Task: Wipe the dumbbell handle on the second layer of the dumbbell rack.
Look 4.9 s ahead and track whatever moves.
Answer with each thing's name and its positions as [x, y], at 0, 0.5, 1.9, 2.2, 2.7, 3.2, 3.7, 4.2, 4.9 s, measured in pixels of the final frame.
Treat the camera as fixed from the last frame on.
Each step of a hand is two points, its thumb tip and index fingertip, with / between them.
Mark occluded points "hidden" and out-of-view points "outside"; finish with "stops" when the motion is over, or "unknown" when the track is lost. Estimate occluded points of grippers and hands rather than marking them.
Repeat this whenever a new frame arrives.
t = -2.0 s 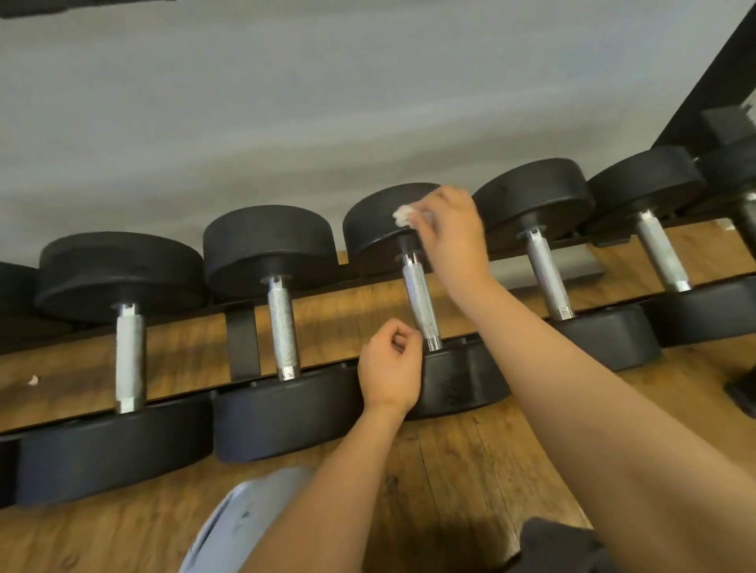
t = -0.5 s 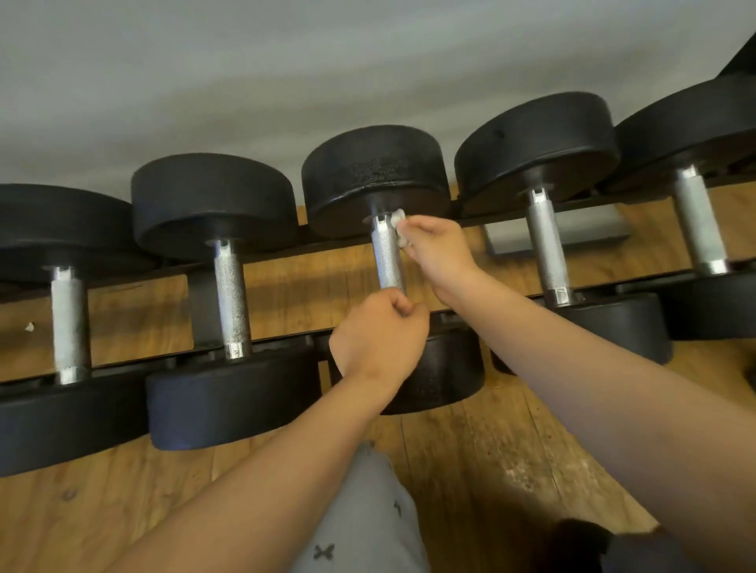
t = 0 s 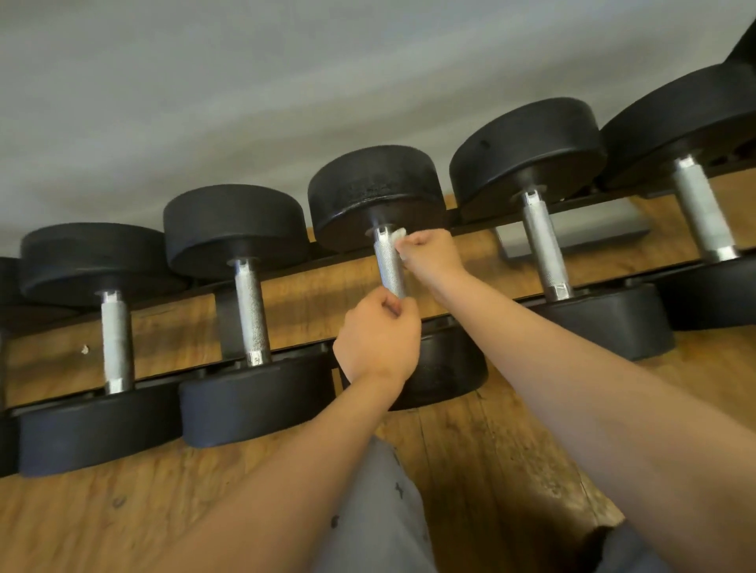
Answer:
small crumpled white wipe: [398, 237] [400, 241] [401, 237] [402, 248] [398, 235] [403, 254] [403, 261] [400, 243] [398, 246]
right hand: [396, 240]/[391, 254] [395, 233]/[393, 250] [398, 235]/[397, 237] [397, 241]/[397, 247] [396, 235]/[393, 236] [397, 251]/[395, 254] [397, 257]/[399, 256] [400, 246]/[399, 248] [397, 250]/[397, 255]

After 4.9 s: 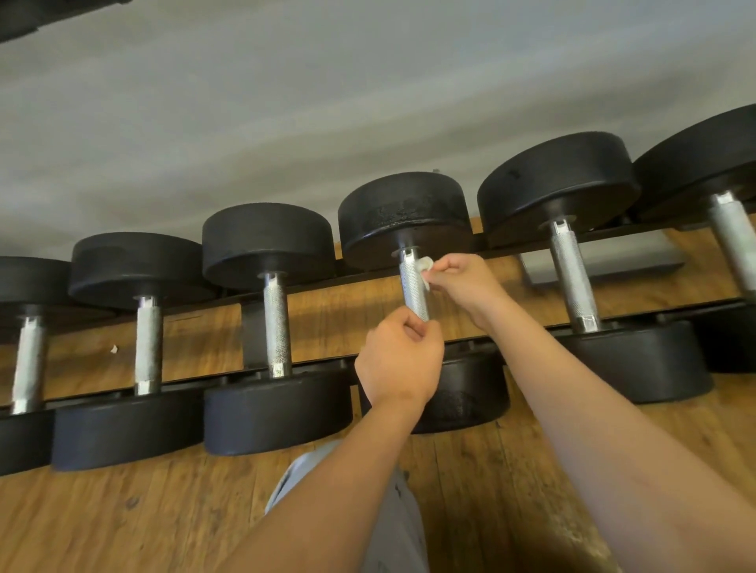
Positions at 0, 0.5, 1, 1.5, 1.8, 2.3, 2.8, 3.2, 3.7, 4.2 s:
small crumpled white wipe: [424, 269] [428, 299] [428, 286] [412, 304] [427, 302] [415, 322] [434, 320] [427, 318] [430, 348] [414, 337]
left hand: [431, 316]/[429, 337] [426, 323]/[427, 337] [386, 346]/[398, 349] [391, 346]/[397, 348] stops
right hand: [423, 273]/[423, 278] [426, 297]/[431, 308] [425, 283]/[425, 296] [428, 296]/[414, 297] [430, 301]/[419, 303] [431, 316]/[413, 318] [430, 319]/[423, 325] [424, 323]/[432, 322] [420, 352]/[434, 343] [411, 343]/[417, 332]

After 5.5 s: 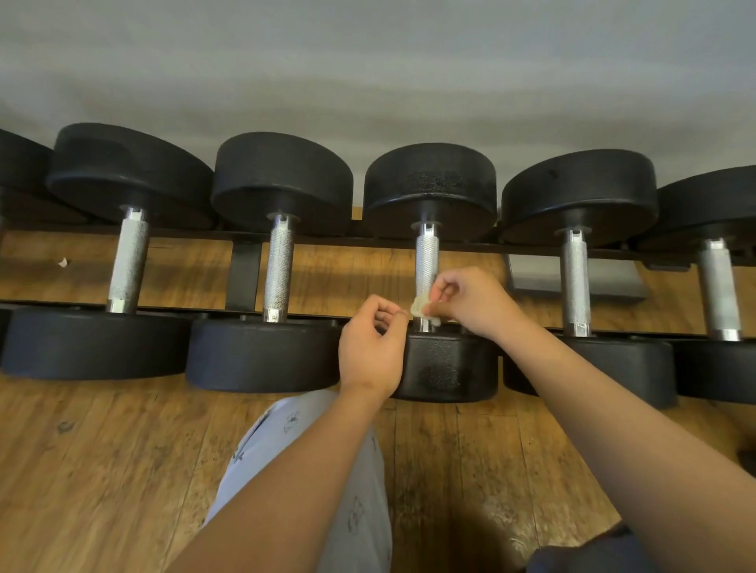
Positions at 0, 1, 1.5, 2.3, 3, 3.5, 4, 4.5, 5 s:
small crumpled white wipe: [422, 308] [425, 251] [430, 242] [422, 310] [415, 315] [429, 309] [412, 315] [412, 324] [413, 323]
left hand: [400, 312]/[402, 316] [402, 313]/[405, 315] [400, 315]/[403, 319] [399, 314]/[409, 319] [406, 318]/[414, 302] [425, 319]/[417, 310] [414, 302]/[417, 308] [403, 328]/[412, 322] [407, 331]/[413, 324]
right hand: [423, 309]/[430, 303] [423, 254]/[432, 248] [427, 236]/[430, 243] [413, 313]/[430, 311] [425, 326]/[423, 315] [450, 313]/[432, 313] [453, 307]/[437, 312] stops

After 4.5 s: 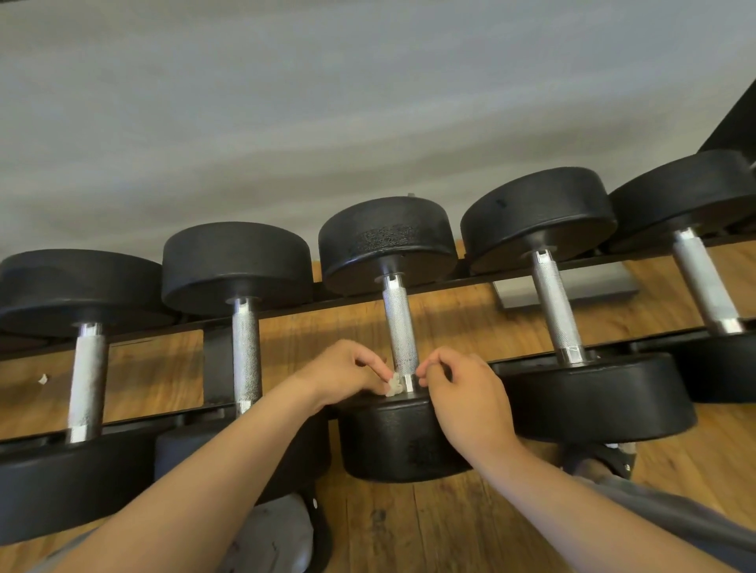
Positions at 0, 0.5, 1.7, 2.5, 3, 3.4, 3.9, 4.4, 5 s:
small crumpled white wipe: [396, 385] [396, 384] [399, 377] [391, 357] [397, 364] [397, 365] [389, 329] [402, 371] [393, 339]
left hand: [388, 391]/[396, 382] [391, 394]/[396, 386] [405, 392]/[398, 380] [402, 372]/[399, 362] [403, 374]/[394, 367] [402, 380]/[395, 371] [400, 336]/[392, 336] [407, 371]/[399, 371] [402, 348]/[393, 348]

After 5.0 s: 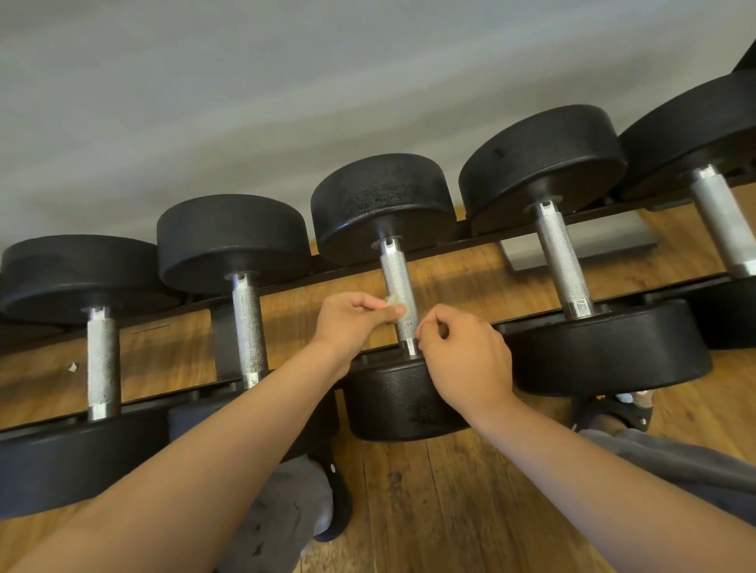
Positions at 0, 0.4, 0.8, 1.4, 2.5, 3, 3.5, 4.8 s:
small crumpled white wipe: [393, 304] [387, 282] [392, 305] [388, 248] [395, 298] [408, 341] [478, 281] [654, 137]
left hand: [403, 312]/[394, 313] [400, 288]/[390, 287] [404, 310]/[394, 309] [402, 243]/[384, 252] [401, 298]/[393, 305] [413, 350]/[403, 346] [490, 283]/[488, 281] [568, 267]/[581, 296]
right hand: [427, 318]/[418, 336] [429, 317]/[419, 336] [429, 316]/[420, 334] [428, 318]/[418, 337] [430, 316]/[419, 336] [424, 319]/[418, 335] [485, 287]/[491, 272] [677, 118]/[685, 107]

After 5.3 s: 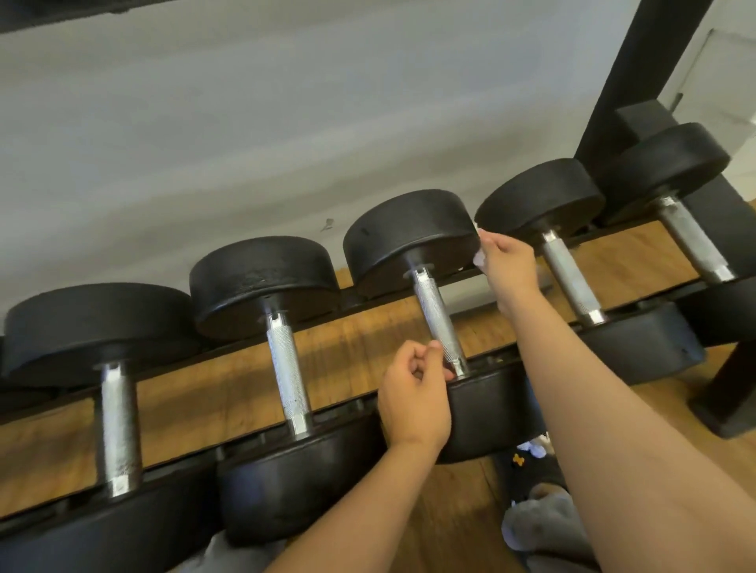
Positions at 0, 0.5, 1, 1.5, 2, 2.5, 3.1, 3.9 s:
small crumpled white wipe: [480, 252] [446, 214] [346, 235] [355, 258] [458, 259] [441, 271] [433, 271] [428, 284]
right hand: [484, 234]/[473, 233] [456, 237]/[445, 211] [373, 232]/[334, 220] [389, 261]/[352, 258] [460, 276]/[453, 257] [438, 259]/[434, 264] [425, 271]/[429, 279] [431, 275]/[421, 295]

